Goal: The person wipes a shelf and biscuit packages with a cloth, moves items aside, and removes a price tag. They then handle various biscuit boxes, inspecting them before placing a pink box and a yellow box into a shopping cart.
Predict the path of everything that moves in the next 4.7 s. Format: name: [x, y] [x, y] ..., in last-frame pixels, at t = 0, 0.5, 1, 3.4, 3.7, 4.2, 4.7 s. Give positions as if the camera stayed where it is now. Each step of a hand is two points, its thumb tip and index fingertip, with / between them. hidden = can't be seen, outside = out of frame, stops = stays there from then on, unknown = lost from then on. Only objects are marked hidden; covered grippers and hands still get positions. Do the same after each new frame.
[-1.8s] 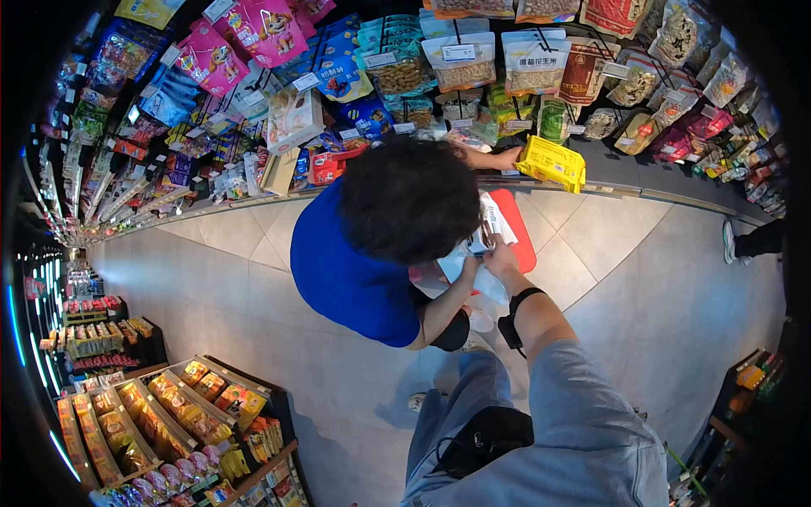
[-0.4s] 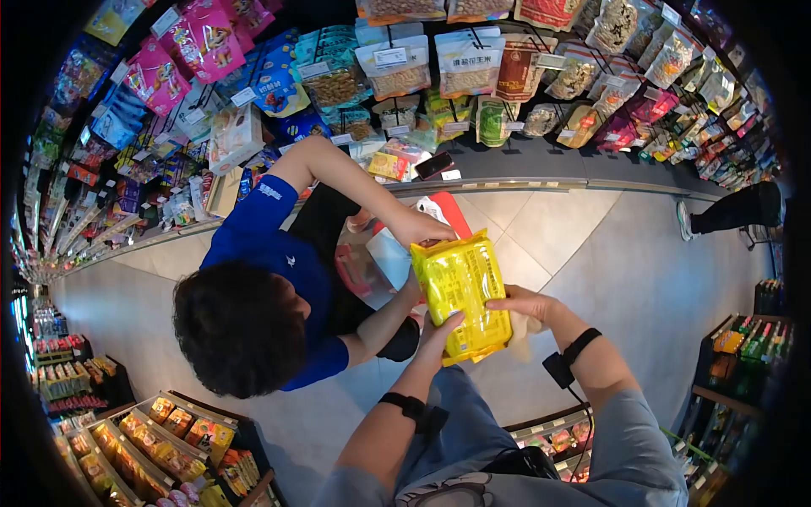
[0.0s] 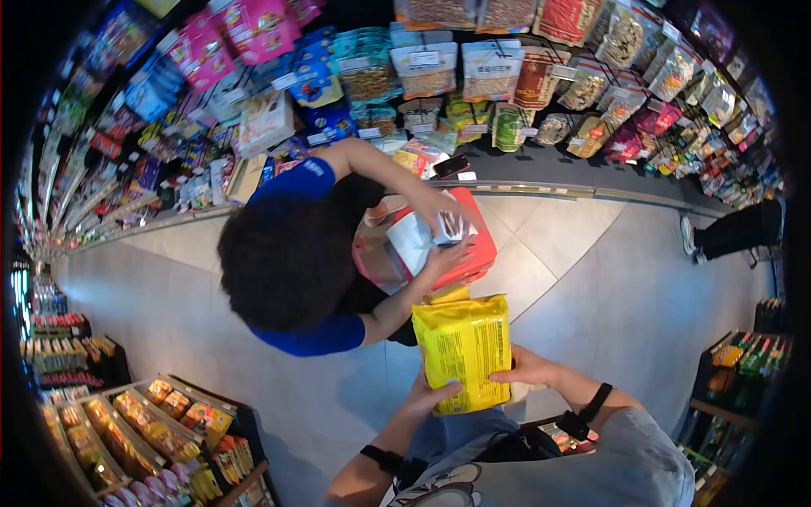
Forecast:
yellow Le-mond biscuit bag: [465, 355] [344, 478] outside hidden hidden hidden hidden
yellow Leibniz biscuit box: [446, 295] [266, 470] outside hidden hidden hidden hidden
white cloth: [518, 392] outside outside hidden hidden hidden hidden
left hand: [461, 387]/[449, 355] outside/[315, 504] outside unknown
right hand: [491, 381]/[483, 353] outside outside unknown

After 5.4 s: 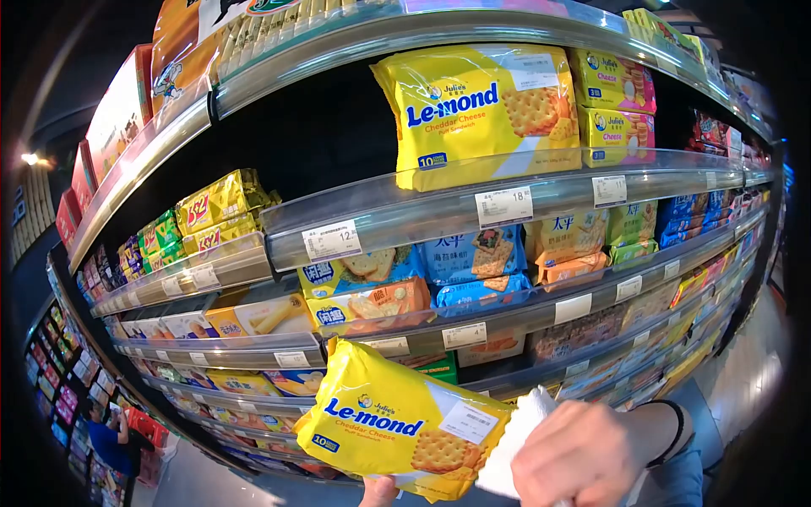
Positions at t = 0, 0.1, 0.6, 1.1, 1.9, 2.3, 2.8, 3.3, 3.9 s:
yellow Le-mond biscuit bag: [403, 421] [403, 419] [371, 410] [376, 447] [342, 449] [336, 443] [269, 324] [190, 157] [262, 145]
yellow Leibniz biscuit box: hidden hidden hidden hidden [328, 398] [323, 396] [357, 442] [327, 423] [312, 426]
white cloth: [514, 442] [534, 433] [516, 413] [505, 426] [458, 446] [453, 446] [416, 401] [336, 202] [384, 98]
right hand: outside [498, 489]/[521, 480] [469, 381]/[470, 364] [450, 440]/[426, 376] [394, 455]/[390, 406] [391, 452]/[387, 400] [355, 376]/[342, 296] [279, 155]/[249, 82] [314, 116]/[288, 91]

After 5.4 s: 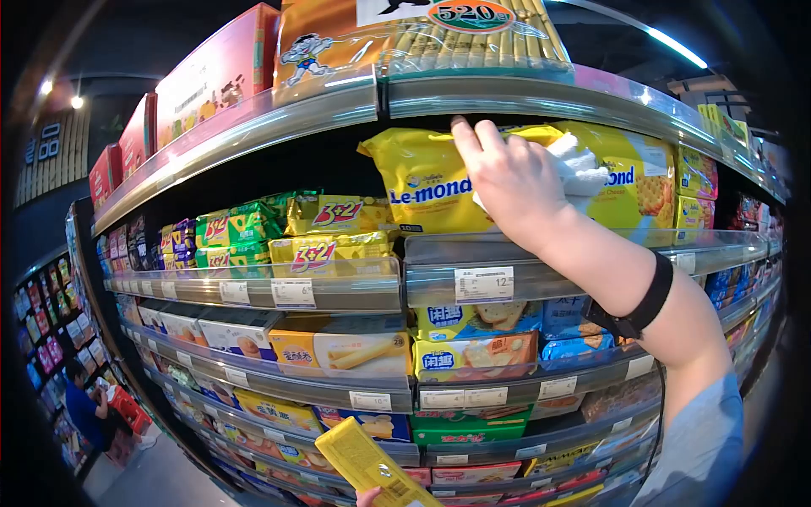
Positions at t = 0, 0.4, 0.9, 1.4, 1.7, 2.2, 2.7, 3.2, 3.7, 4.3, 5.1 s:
yellow Leibniz biscuit box: [373, 469] [379, 460] [371, 466] [363, 478] [367, 475] [390, 472] [502, 473] [697, 471] hidden hidden hidden
white cloth: [570, 171] [541, 176] [517, 196] [511, 205] [513, 204] [522, 387] [578, 497] hidden hidden hidden hidden
left hand: [401, 504]/[372, 487] [404, 497]/[376, 480] [399, 504]/[370, 487] outside/[356, 492] [391, 506]/[360, 489] [402, 499]/[376, 482] outside/[466, 476] outside/[667, 482] [741, 427]/[737, 439] [760, 366]/[760, 376] unknown
right hand: [480, 160]/[475, 135] [460, 152]/[459, 136] [474, 146]/[468, 136] [468, 153]/[474, 143] [469, 156]/[478, 147] [506, 320]/[473, 291] [536, 498]/[535, 424] [732, 446]/[723, 446] unknown

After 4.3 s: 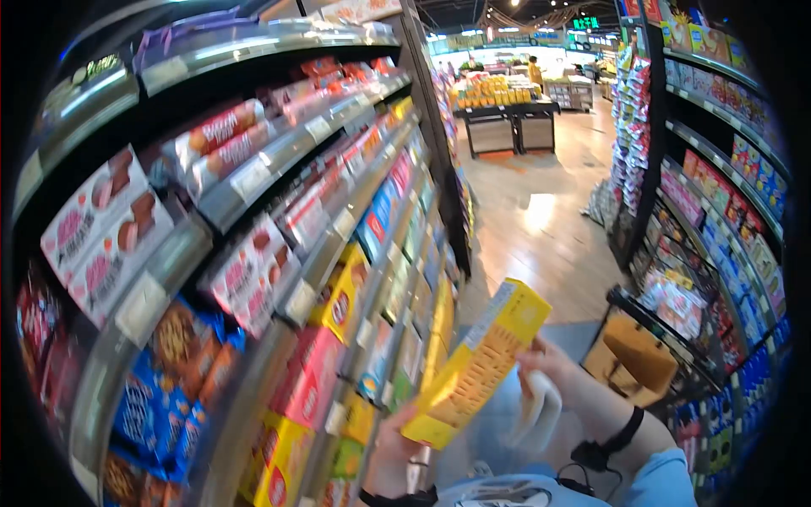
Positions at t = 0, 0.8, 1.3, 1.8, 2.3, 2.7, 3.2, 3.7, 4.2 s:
yellow Leibniz biscuit box: [478, 364] [468, 195] [444, 131] [421, 108] [398, 102] [398, 99] [398, 99] [403, 100] [404, 103]
white cloth: [536, 411] [511, 172] [475, 134] [439, 111] [426, 106] stops
left hand: [408, 406]/[432, 393] [462, 204]/[446, 187] [442, 143]/[423, 139] [426, 121]/[414, 110] [401, 107]/[389, 100] [396, 99]/[389, 103] [396, 99]/[389, 103] [400, 109]/[396, 98] [402, 113]/[408, 104]
right hand: [515, 360]/[509, 338] [488, 196]/[474, 185] [470, 125]/[472, 115] [433, 101]/[428, 93] [417, 98]/[411, 94] [415, 96]/[410, 90] [416, 96]/[410, 91] stops

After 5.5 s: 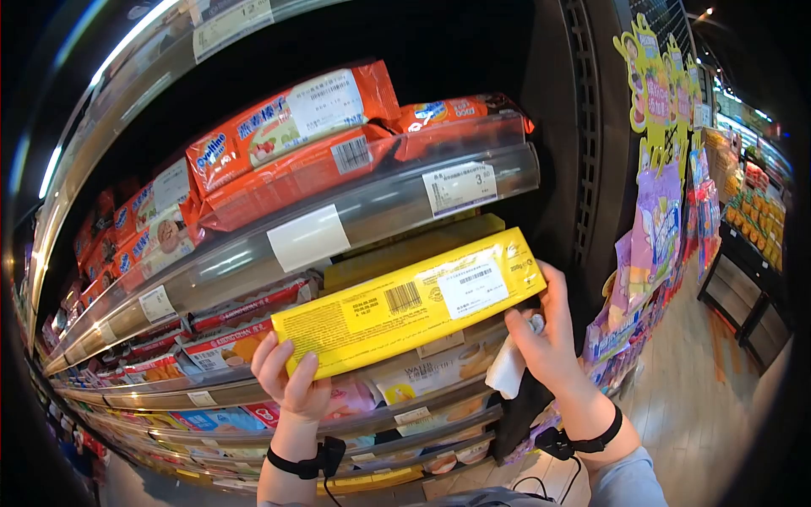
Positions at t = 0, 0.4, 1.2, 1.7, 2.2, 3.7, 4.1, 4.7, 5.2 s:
yellow Leibniz biscuit box: [409, 304] [409, 295] [411, 251] [407, 250] [407, 250] hidden hidden hidden hidden
white cloth: [509, 363] [510, 355] [503, 321] [504, 351] [405, 502] hidden hidden hidden hidden
left hand: [326, 347]/[313, 357] [315, 342]/[270, 315] [328, 282]/[308, 268] [318, 299]/[283, 270] outside/[388, 475] unknown
right hand: [509, 316]/[527, 264] [514, 304]/[528, 245] [506, 256]/[523, 212] [511, 296]/[532, 236] [382, 485]/[360, 467] unknown

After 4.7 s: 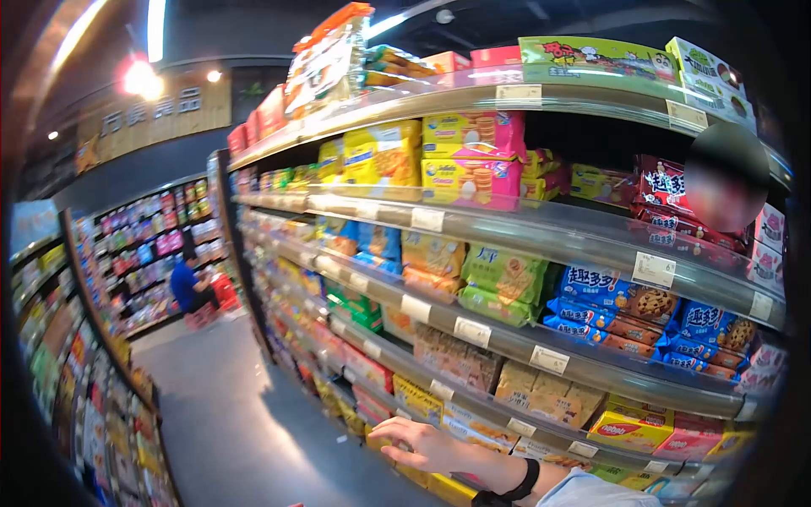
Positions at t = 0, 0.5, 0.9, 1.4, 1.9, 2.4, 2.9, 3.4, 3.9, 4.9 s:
left hand: outside/[300, 506] [312, 325]/[313, 308] [316, 224]/[317, 209] [342, 232]/[348, 214] [426, 225]/[412, 187] [435, 212]/[414, 178] [417, 213]/[416, 186] [415, 213]/[416, 187] [415, 216]/[414, 195] [416, 220]/[416, 189]
right hand: [386, 451]/[375, 437] [366, 335]/[366, 322] [376, 316]/[379, 305] [387, 312]/[395, 295] [522, 334]/[522, 309] [545, 312]/[542, 286] [529, 299]/[523, 278] [534, 191]/[528, 174] [544, 189]/[555, 184] [539, 189]/[545, 159]

